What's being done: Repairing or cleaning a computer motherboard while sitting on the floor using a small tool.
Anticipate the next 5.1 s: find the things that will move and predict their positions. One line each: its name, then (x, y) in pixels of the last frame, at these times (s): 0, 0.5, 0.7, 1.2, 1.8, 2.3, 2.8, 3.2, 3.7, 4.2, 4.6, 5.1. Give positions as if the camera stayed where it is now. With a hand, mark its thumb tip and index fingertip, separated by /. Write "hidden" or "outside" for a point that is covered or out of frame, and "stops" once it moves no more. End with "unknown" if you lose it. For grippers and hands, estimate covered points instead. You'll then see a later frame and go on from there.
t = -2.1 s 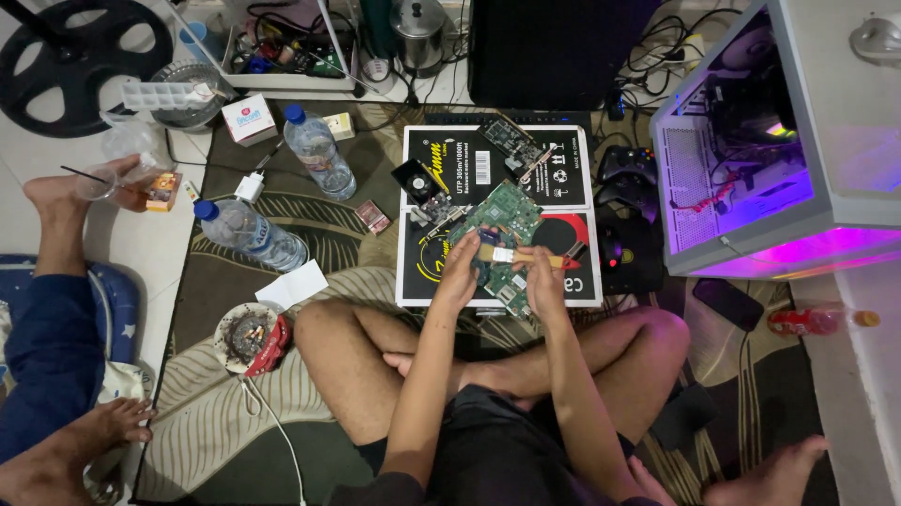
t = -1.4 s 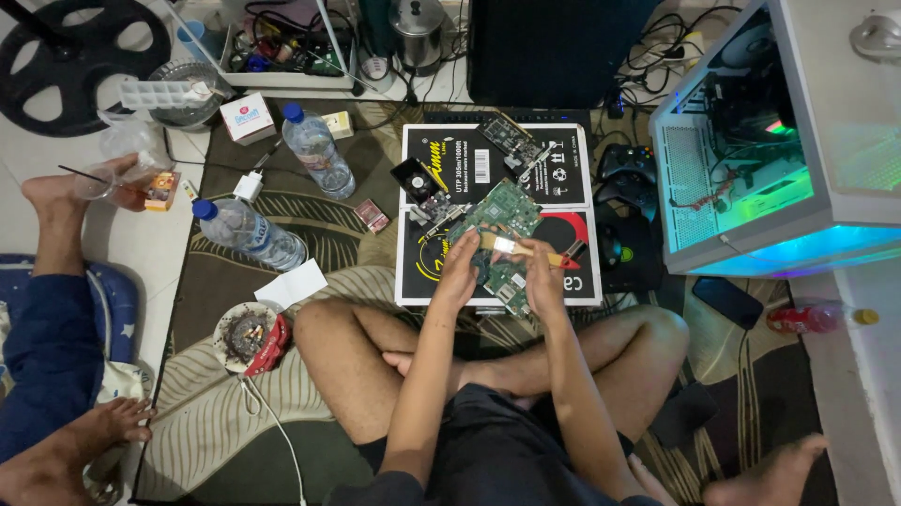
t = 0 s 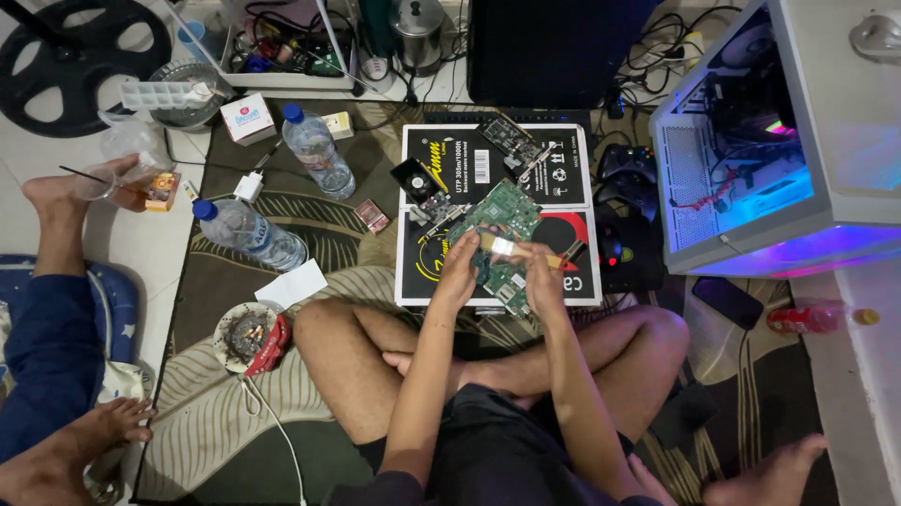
left hand: (474, 237)/(481, 227) (475, 236)/(482, 228) (478, 234)/(488, 225) (476, 234)/(484, 226) (481, 238)/(485, 236) (484, 246)/(494, 258) (471, 247)/(454, 217) (452, 272)/(431, 239) (369, 256)/(350, 233) (395, 265)/(359, 230) (459, 295)/(409, 252) (482, 238)/(484, 225)

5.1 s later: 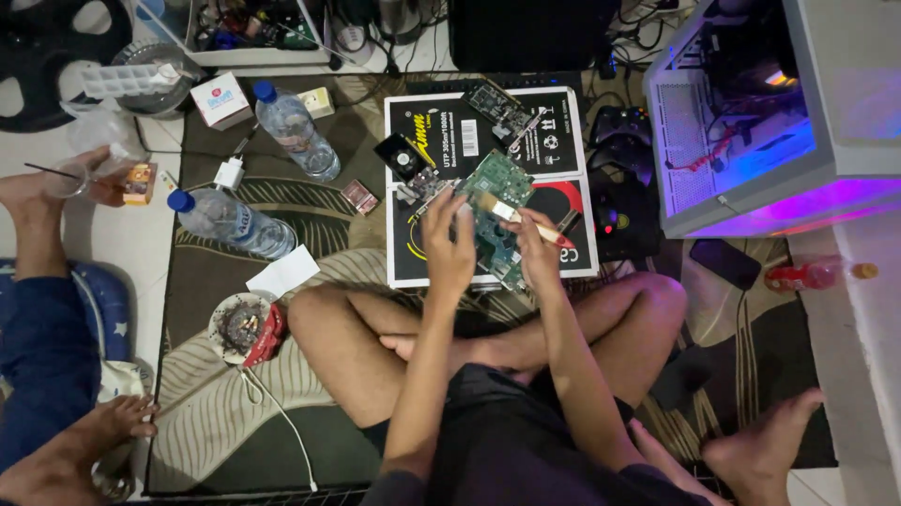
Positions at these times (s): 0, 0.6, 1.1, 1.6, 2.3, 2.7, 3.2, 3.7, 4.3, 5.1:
left hand: (467, 212)/(469, 198) (499, 231)/(498, 224) (483, 227)/(483, 208) (483, 233)/(470, 201) (485, 236)/(466, 211) (488, 238)/(488, 206) (478, 235)/(484, 209) (481, 227)/(487, 204) (485, 227)/(487, 214) (489, 235)/(484, 209)

